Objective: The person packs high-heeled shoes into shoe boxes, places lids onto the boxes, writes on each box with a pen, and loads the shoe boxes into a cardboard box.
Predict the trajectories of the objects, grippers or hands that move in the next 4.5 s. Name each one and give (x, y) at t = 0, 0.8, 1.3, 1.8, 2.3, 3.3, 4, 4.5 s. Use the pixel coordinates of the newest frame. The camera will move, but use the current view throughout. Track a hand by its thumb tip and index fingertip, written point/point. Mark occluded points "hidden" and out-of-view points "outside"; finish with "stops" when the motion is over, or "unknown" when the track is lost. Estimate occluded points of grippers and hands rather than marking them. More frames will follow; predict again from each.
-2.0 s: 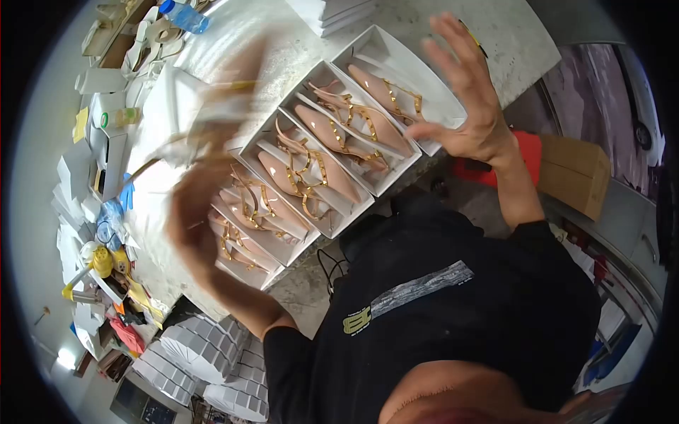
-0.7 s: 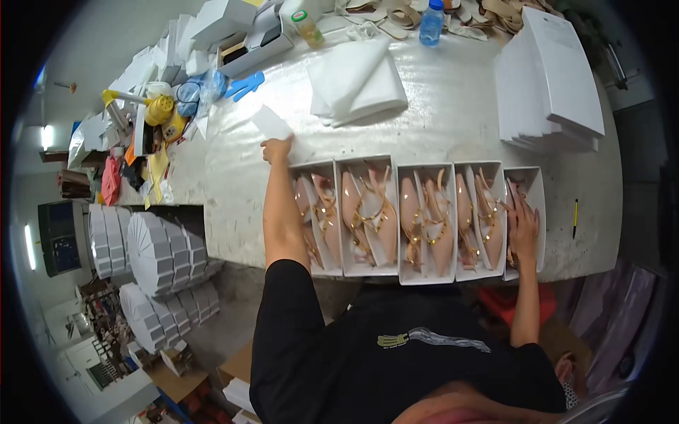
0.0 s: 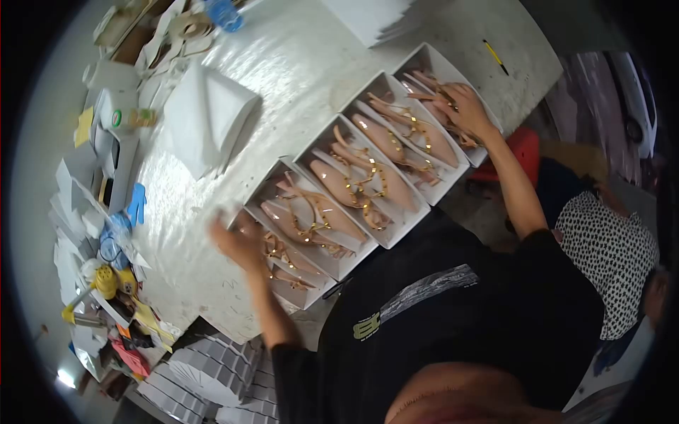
pink studded high-heeled shoe: (446, 110) (446, 137) stops
white shoe box: (284, 270) (284, 270) (284, 270) (284, 270) (284, 270) (261, 310) (252, 292) (252, 292)
white shoe box: (310, 220) (310, 220) (310, 220) (310, 220) (310, 220) (310, 220) (310, 220) (286, 276)
white printed box lid: hidden hidden hidden hidden outside (227, 270) (250, 297) (250, 297)
white printed box lid: hidden hidden hidden hidden outside (242, 271) (411, 184) (252, 225)
white printed box lid: hidden hidden hidden hidden outside (260, 245) (422, 185) (263, 221)
white printed box lid: hidden hidden hidden hidden outside (249, 299) (421, 253) (278, 274)
white printed box lid: outside outside outside outside outside (280, 307) (428, 276) (310, 284)
left hand: (234, 208)/(219, 207) (290, 245)/(287, 250) (293, 247)/(292, 251) (294, 248)/(293, 252) (242, 292)/(231, 290) (204, 277)/(213, 269) (264, 221)/(235, 208) (220, 251)/(244, 235)
right hand: (439, 102)/(444, 89) outside outside outside outside (278, 321)/(282, 293) (407, 301)/(413, 284) (311, 299)/(324, 252)

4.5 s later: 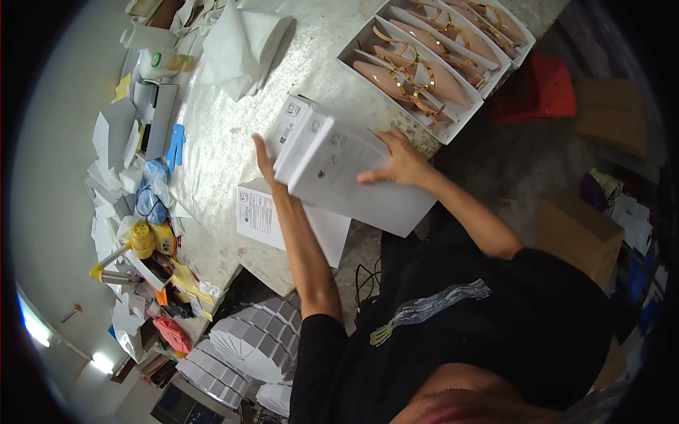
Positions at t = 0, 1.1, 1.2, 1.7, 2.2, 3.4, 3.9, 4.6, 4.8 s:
white shoe box: (408, 81) (326, 183) (328, 179) (335, 163) (335, 163) (335, 163) (335, 163) (412, 127) (359, 170)
white shoe box: (451, 45) (451, 45) (451, 45) (451, 45) (405, 34) (431, 54) (431, 54) (432, 129) (349, 219)
white shoe box: (493, 23) (493, 23) (493, 23) (493, 23) (493, 23) (466, 1) (483, 17) (473, 94) (342, 257)
white printed box lid: (295, 127) hidden hidden (324, 169) stops
white printed box lid: (310, 146) (272, 124) (273, 124) (327, 167) (327, 167) (327, 167) (327, 167) (341, 141) (345, 133)
white printed box lid: (324, 157) (293, 159) (289, 156) (466, 74) (449, 30) (429, 49) (429, 49) (389, 88) (376, 101)
white printed box lid: (363, 178) (342, 185) (338, 183) (510, 128) (496, 72) (511, 36) (483, 12) (469, 75) (339, 225)
left hand: (257, 138)/(286, 128) (226, 175)/(252, 146) (240, 159)/(255, 142) (296, 25)/(310, 18) (371, 37)/(368, 36) outside outside (423, 121)/(321, 101) (273, 292)/(261, 225)
right hand: (363, 183)/(376, 135) (338, 186)/(355, 138) (325, 173)/(348, 138) (514, 118)/(512, 114) (505, 74)/(505, 48) (517, 33)/(522, 30) outside outside (324, 94)/(274, 90)

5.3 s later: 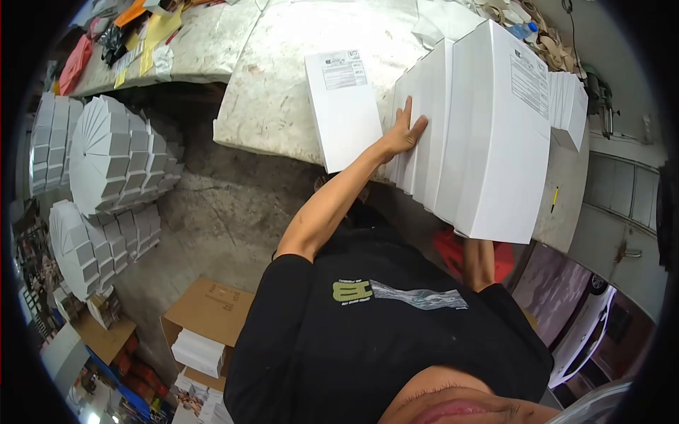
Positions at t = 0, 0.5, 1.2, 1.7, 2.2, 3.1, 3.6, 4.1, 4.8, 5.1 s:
white shoe box: (346, 111) (346, 111) (317, 125) (442, 218) (437, 200) (468, 190) (468, 207) stops
white shoe box: (406, 138) (367, 119) (319, 115) (432, 180) (414, 146) (440, 151) (448, 152) stops
white shoe box: (422, 138) (393, 98) (336, 100) (409, 127) (374, 88) (404, 99) (417, 95) stops
white shoe box: (446, 132) (440, 97) (345, 73) (384, 41) (378, 40) (417, 48) (383, 40) stops
white shoe box: (490, 132) (513, 103) (390, 31) outside (392, 5) (432, 10) outside stops
white printed box lid: (344, 109) (344, 109) (399, 161) (439, 204) (430, 181) (468, 172) (465, 186) stops
white printed box lid: (413, 136) hidden hidden (426, 159) (410, 123) (441, 124) stops
white printed box lid: (431, 132) hidden hidden (404, 88) (368, 67) (412, 74) (406, 71) stops
white printed box lid: (456, 132) hidden hidden outside (381, 22) (426, 27) (373, 19) stops
white printed box lid: (515, 132) (535, 87) (408, 37) outside outside outside outside stops
yellow pen: (554, 199) (554, 199) (554, 199) (554, 199) (554, 199) (540, 190) (570, 91) outside outside outside
left hand: (427, 118)/(406, 98) (347, 60)/(333, 58) outside outside (339, 42)/(334, 19) (477, 231)/(495, 186) (453, 118)/(452, 103) outside outside outside

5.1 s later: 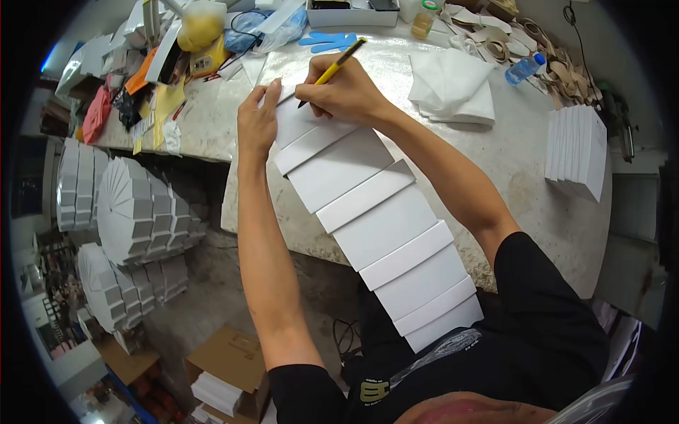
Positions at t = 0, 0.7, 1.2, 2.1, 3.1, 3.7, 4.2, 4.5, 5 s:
yellow pen: (333, 71) (333, 75) (355, 79) (434, 191) hidden hidden (517, 310) (498, 229) (426, 178)
left hand: (278, 81)/(283, 94) (277, 81)/(284, 94) (278, 81)/(285, 94) (271, 80)/(270, 96) unknown
right hand: (299, 94)/(317, 95) (302, 98)/(318, 98) (307, 98)/(325, 100) (377, 201)/(395, 206) unknown

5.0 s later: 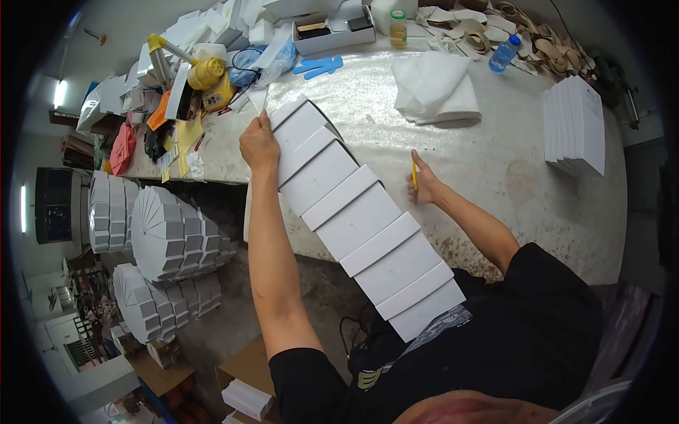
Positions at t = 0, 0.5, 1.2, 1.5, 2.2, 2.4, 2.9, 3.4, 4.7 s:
white shoe box: (424, 307) (424, 307) (426, 305) (442, 291) outside outside (201, 389) (202, 408) (247, 382)
white shoe box: (393, 262) (393, 262) (394, 263) (415, 258) (270, 399) (228, 421) (203, 405) (206, 419) (256, 387)
white shoe box: (352, 214) (352, 214) (356, 217) (373, 211) (244, 356) (199, 394) (206, 422) outside (267, 390)
white shoe box: (316, 172) (316, 172) (317, 172) (336, 165) (203, 305) (159, 362) outside outside (280, 392)
white shoe box: (297, 127) (297, 127) (292, 136) (304, 130) (138, 293) (122, 361) outside outside (293, 396)
white printed box lid: (415, 290) (415, 290) (415, 291) (429, 279) hidden hidden hidden (202, 413) (249, 384)
white printed box lid: (380, 244) (380, 244) (380, 245) (397, 233) hidden hidden hidden (207, 423) (259, 389)
white printed box lid: (339, 197) (339, 197) (341, 197) (356, 184) hidden hidden hidden outside (271, 391)
white printed box lid: (308, 155) (308, 155) (303, 156) (320, 145) hidden hidden hidden outside (285, 393)
white printed box lid: (286, 111) (286, 111) (283, 117) (294, 110) (225, 421) outside outside outside (298, 398)
yellow pen: (415, 178) (377, 128) hidden hidden hidden hidden hidden hidden hidden
left hand: (264, 111)/(266, 129) (264, 111)/(266, 129) (266, 111)/(266, 125) (286, 101)/(293, 103) (170, 339)/(172, 325) (180, 419)/(177, 409) outside outside (294, 400)/(301, 393)
right hand: (411, 153)/(412, 177) (374, 112)/(372, 123) (476, 239)/(452, 259) (460, 243)/(436, 262) (234, 341)/(251, 344) (202, 371)/(219, 373) (185, 397)/(199, 403) (197, 403)/(211, 406) (246, 383)/(248, 373)

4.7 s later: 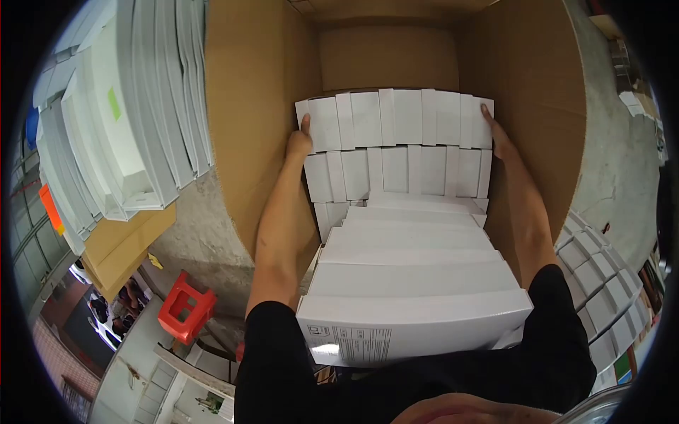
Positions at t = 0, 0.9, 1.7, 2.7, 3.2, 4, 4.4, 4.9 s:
stack of white box lids: (232, 413) (232, 413) (232, 413) (232, 419) (244, 422) stops
white foam wrapping sheets: (287, 417) (287, 417) (287, 417) (287, 417) (287, 417) outside outside outside
left hand: (309, 117)/(305, 137) outside outside (242, 418)/(243, 412) outside/(258, 423) outside outside outside
right hand: (479, 108)/(478, 117) (279, 417)/(281, 406) outside/(253, 420) (221, 407)/(225, 403) (227, 389)/(228, 387) outside/(282, 422) outside outside

